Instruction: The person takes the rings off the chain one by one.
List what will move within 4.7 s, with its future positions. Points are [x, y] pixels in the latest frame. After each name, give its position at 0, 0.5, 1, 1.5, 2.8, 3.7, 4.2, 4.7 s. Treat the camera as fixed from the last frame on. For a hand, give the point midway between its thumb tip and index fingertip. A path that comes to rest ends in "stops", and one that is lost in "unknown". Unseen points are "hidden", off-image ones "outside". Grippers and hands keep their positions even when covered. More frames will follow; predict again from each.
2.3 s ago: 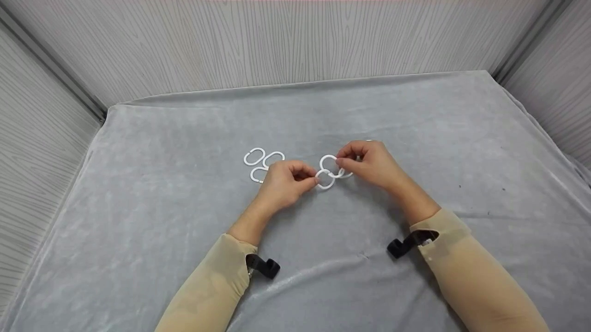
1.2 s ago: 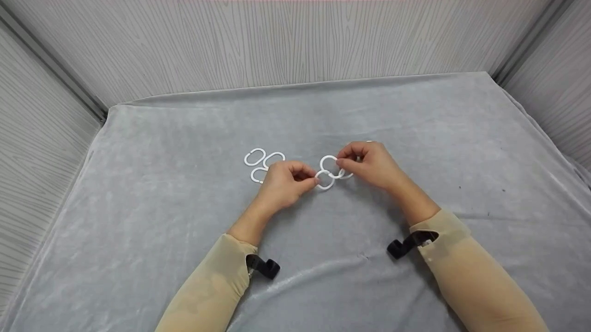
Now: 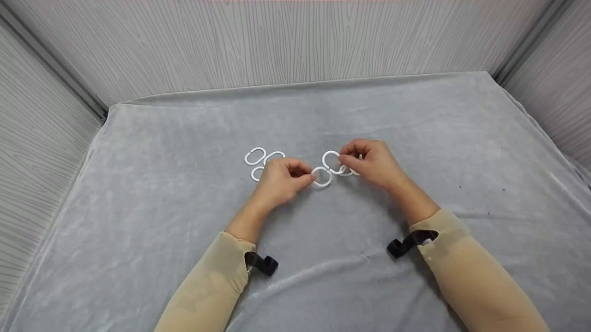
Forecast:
white plastic C-ring: [320, 177] [310, 171] [293, 158] [281, 153] [236, 165] stops
left hand: [310, 172] [298, 166] [281, 154] [269, 149] [225, 159] [222, 158] [221, 151] [264, 148]

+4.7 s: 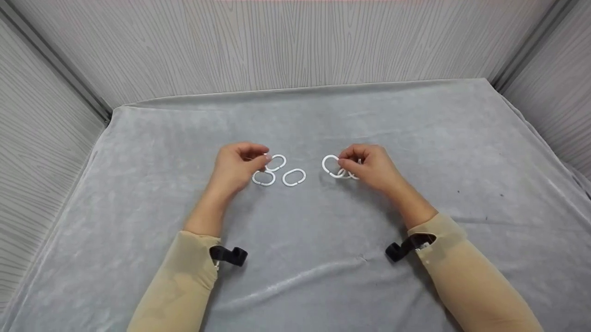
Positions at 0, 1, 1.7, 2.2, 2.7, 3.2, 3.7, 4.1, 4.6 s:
white plastic C-ring: [333, 166] [330, 171] [329, 175] [329, 178] [328, 178] [323, 173] [319, 169] stops
left hand: [266, 151] [312, 163] [318, 167] [320, 169] [319, 169] [312, 165] [307, 162] stops
right hand: [336, 157] [331, 162] [329, 165] [328, 167] [327, 167] [332, 160] stops

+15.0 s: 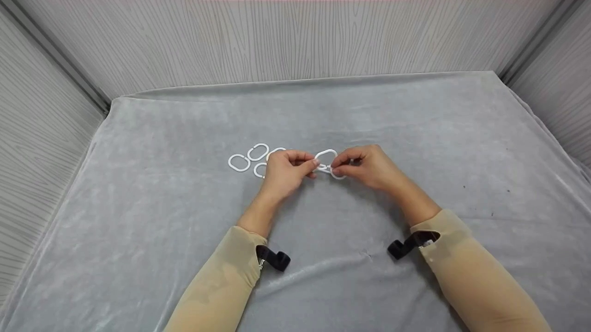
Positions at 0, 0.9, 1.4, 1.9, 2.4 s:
white plastic C-ring: [325, 159] [325, 158] [324, 157] [321, 154] [314, 148]
left hand: [314, 157] [313, 158] [313, 156] [309, 153] [301, 148]

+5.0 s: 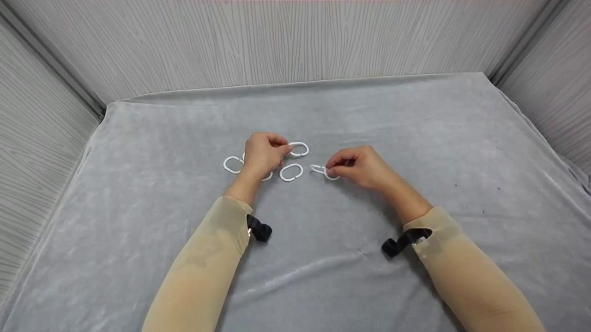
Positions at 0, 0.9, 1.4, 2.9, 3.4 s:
left hand: [286, 143] [301, 151] [306, 157] stops
right hand: [323, 167] [325, 160] [327, 157] [329, 149] [330, 154]

